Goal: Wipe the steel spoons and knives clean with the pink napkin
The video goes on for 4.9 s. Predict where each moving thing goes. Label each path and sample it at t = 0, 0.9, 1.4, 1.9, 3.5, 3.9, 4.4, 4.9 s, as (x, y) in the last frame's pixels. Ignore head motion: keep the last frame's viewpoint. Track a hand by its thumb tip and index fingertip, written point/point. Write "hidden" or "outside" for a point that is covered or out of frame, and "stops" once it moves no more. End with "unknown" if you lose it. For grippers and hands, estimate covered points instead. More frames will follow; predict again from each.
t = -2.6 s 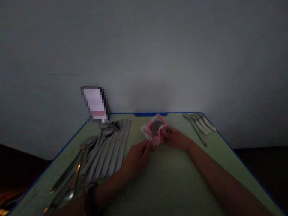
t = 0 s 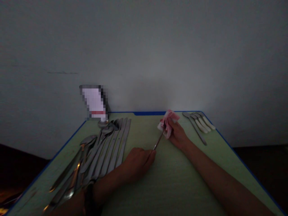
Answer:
pink and white checked napkin: (168, 123) (161, 129) (167, 125) (156, 134) (170, 119) (164, 120) (165, 125) (155, 133)
long steel soup spoon: (158, 142) (155, 143) (157, 142) (153, 141) (155, 137) (157, 140) (158, 140) (154, 138)
left hand: (156, 153)/(149, 165) (154, 151)/(150, 164) (154, 153)/(148, 167) (151, 152)/(149, 163) (152, 146)/(148, 163) (156, 153)/(149, 169) (155, 150)/(149, 167) (154, 146)/(152, 159)
right hand: (168, 118)/(166, 119) (162, 122)/(158, 125) (165, 121)/(162, 122) (157, 125)/(151, 133) (174, 115)/(168, 114) (162, 122)/(163, 113) (169, 117)/(161, 124) (159, 124)/(151, 133)

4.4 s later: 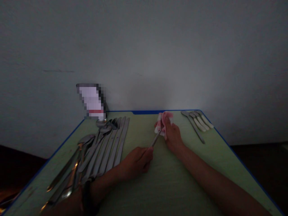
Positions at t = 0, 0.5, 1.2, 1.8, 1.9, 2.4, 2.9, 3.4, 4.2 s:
pink and white checked napkin: (164, 124) (154, 132) (161, 149) (175, 145) (168, 150) (172, 161) (175, 164) stops
long steel soup spoon: (156, 139) (152, 137) (158, 133) (142, 134) (145, 135) (167, 126) (195, 125) (194, 124) (194, 123)
left hand: (153, 149)/(147, 166) (153, 145)/(150, 158) (151, 138)/(148, 148) (131, 125)/(137, 132) (132, 125)/(139, 132) (158, 152)/(160, 139) (164, 167)/(173, 158) stops
right hand: (167, 116)/(159, 123) (157, 123)/(150, 132) (159, 145)/(158, 151) (174, 149)/(168, 145) (172, 152)/(166, 138) (180, 134)/(173, 129) (200, 126)/(197, 120) (199, 124)/(198, 119) (195, 127)/(194, 123)

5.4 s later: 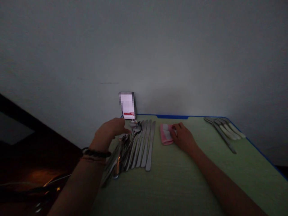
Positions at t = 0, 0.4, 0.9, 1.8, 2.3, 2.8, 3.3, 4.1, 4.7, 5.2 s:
pink and white checked napkin: (166, 134) (166, 134) (166, 134) (166, 134) (166, 134) (166, 134) (169, 132) (187, 127) (195, 127) (193, 127)
long steel soup spoon: (130, 148) (130, 148) (130, 148) (134, 145) (135, 143) (136, 142) (153, 154) (168, 144) (176, 159) (181, 149)
left hand: (130, 133)/(126, 128) (125, 143)/(120, 144) (126, 139)/(128, 137) (142, 133)/(142, 130) (142, 130)/(141, 130) (141, 130)/(143, 126) (165, 138)/(164, 139) (166, 152)/(163, 151) (177, 164)/(173, 169) (182, 152)/(182, 164)
right hand: (171, 130)/(172, 129) (172, 131)/(172, 129) (173, 131)/(172, 129) (173, 131)/(172, 129) (173, 131)/(172, 129) (173, 131)/(172, 129) (169, 135)/(170, 131) (186, 130)/(191, 125) (196, 133)/(197, 128) (205, 120)/(193, 121)

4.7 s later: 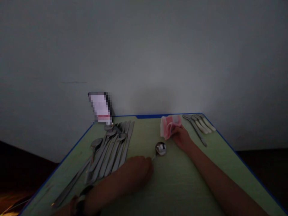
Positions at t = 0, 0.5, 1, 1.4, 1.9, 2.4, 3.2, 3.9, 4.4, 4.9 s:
pink and white checked napkin: (170, 126) (168, 127) (163, 135) (161, 144) (166, 134) (165, 133) (162, 136) (163, 135) (163, 132) (162, 132)
long steel soup spoon: (151, 161) (154, 151) (155, 152) (156, 151) (152, 149) (155, 147) (153, 142) (154, 143) (154, 143) (151, 141)
left hand: (151, 167)/(149, 172) (155, 154)/(156, 166) (156, 154)/(161, 159) (157, 154)/(159, 163) (153, 146)/(158, 148) (156, 149)/(155, 152) (153, 147)/(155, 142) (153, 149)/(152, 147) (153, 148)/(155, 147) (152, 146)/(156, 147)
right hand: (172, 131)/(172, 127) (179, 118)/(169, 121) (172, 124)/(161, 122) (164, 129)/(160, 136) (171, 122)/(164, 124) (171, 121)/(163, 123) (170, 123)/(163, 125) (171, 125)/(165, 124) (170, 124)/(164, 124) (167, 128)/(162, 124)

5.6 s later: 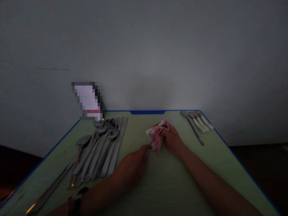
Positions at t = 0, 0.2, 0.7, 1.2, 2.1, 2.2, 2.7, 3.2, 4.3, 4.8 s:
pink and white checked napkin: (158, 134) (157, 133) (156, 133) (159, 132) (161, 130) (162, 129) (163, 128) (162, 128) hidden (158, 132)
long steel soup spoon: (148, 148) (148, 147) (147, 146) (149, 146) (154, 145) (155, 145) (155, 144) (154, 142) (154, 147) (154, 148)
left hand: (148, 154)/(152, 150) (148, 153)/(153, 148) (149, 152)/(154, 150) (149, 152)/(149, 160) (152, 156)/(152, 161) (154, 159)/(153, 165) (153, 160)/(151, 168) (152, 157)/(148, 167) (156, 166)/(148, 172) (156, 168)/(149, 173)
right hand: (159, 134)/(157, 127) (157, 133)/(157, 126) (161, 124)/(155, 127) (160, 125)/(159, 125) unknown

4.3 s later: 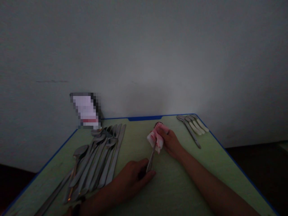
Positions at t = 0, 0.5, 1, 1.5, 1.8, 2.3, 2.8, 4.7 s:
pink and white checked napkin: hidden (156, 137) (156, 137) (157, 133) (154, 129) (152, 134) (154, 134) (161, 134)
long steel soup spoon: (152, 153) (152, 154) (151, 154) (150, 149) (148, 146) (149, 152) (148, 150) (150, 143)
left hand: (155, 172)/(147, 179) (155, 174)/(149, 180) (154, 173)/(147, 180) (150, 165)/(147, 174) (147, 163)/(141, 182) (149, 168)/(142, 183) (149, 160)/(143, 174) (143, 151)/(147, 144)

